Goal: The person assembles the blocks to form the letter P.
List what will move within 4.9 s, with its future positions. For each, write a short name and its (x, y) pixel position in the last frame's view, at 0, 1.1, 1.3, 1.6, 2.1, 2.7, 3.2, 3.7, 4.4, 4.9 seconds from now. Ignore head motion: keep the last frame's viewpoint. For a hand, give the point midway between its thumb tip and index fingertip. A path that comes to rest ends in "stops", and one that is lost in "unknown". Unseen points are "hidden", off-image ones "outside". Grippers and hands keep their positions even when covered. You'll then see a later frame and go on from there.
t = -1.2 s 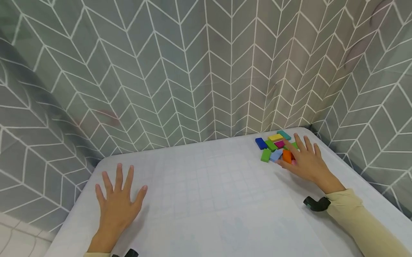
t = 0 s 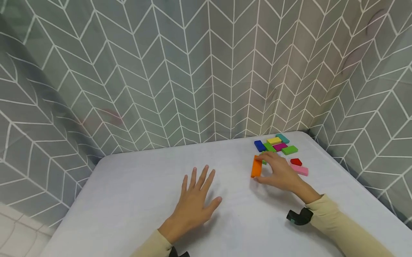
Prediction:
orange block: (256, 168) (201, 219) (202, 219) (202, 222) stops
green block: (264, 162) (264, 162) (264, 162) (264, 162) (264, 162) (264, 162) (251, 162) (202, 189) (197, 197) (198, 197)
left hand: (217, 186) (192, 216) (196, 220) (201, 227) (201, 227) (202, 227) (202, 227) (201, 227) (202, 227) (201, 220)
right hand: (255, 171) (196, 225) (200, 220) (243, 178) (273, 160) (268, 160) (250, 165) (200, 194) (196, 203) (216, 183)

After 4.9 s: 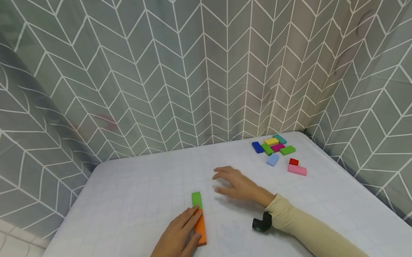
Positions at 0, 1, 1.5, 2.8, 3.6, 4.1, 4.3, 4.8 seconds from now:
green block: (288, 150) (284, 146) (226, 163) (195, 188) stops
green block: (267, 149) (267, 149) (267, 149) (267, 149) (266, 150) (269, 148) (250, 149) (200, 170)
right hand: (215, 186) (283, 147) (225, 164) (191, 189) (263, 150) (267, 150) (250, 151) (199, 171)

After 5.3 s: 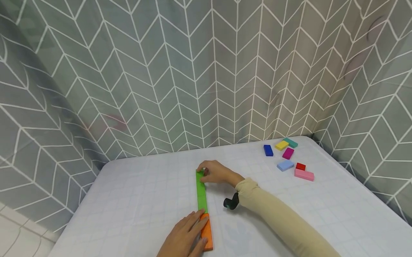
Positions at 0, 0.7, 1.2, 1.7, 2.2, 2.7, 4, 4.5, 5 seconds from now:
dark blue block: (268, 150) (268, 150) (268, 150) (268, 150) (266, 153) (227, 153) (198, 164) stops
light blue block: (285, 165) (285, 165) (285, 165) (285, 165) (285, 165) (285, 165) (285, 165) (268, 160) (211, 155)
left hand: (208, 230) (208, 230) (207, 230) (205, 221) stops
right hand: (197, 178) (242, 173) (275, 158) (267, 151) (266, 154) (228, 156) (257, 161) (268, 163) (213, 157)

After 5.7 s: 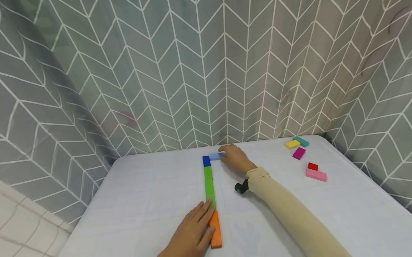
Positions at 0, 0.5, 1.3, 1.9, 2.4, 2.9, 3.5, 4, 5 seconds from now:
yellow block: (292, 144) (290, 147) (259, 151) (235, 154) (231, 157) stops
magenta block: (299, 153) (299, 153) (299, 153) (299, 153) (299, 153) (309, 162) (288, 158) (266, 170) (241, 166)
right hand: (222, 155) (292, 149) unknown

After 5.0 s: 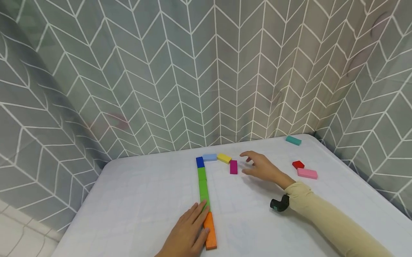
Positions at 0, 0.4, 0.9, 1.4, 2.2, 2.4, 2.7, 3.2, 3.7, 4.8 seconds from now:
pink block: (307, 173) (306, 174) (304, 174) (290, 172) (230, 180) (230, 179) (233, 177) (236, 179) stops
right hand: (244, 165) (292, 167) (304, 174) (282, 176) (229, 183) (231, 184) (233, 180) (233, 178) (234, 178) (292, 148)

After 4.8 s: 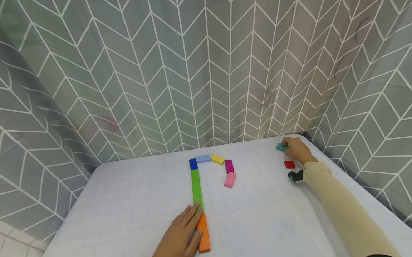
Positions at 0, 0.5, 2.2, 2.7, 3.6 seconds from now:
teal block: (282, 147) (249, 155) (222, 193) stops
small red block: (290, 164) (290, 164) (290, 164) (290, 164) (242, 173)
right hand: (284, 148) (250, 159) (222, 195) (234, 184) (245, 174)

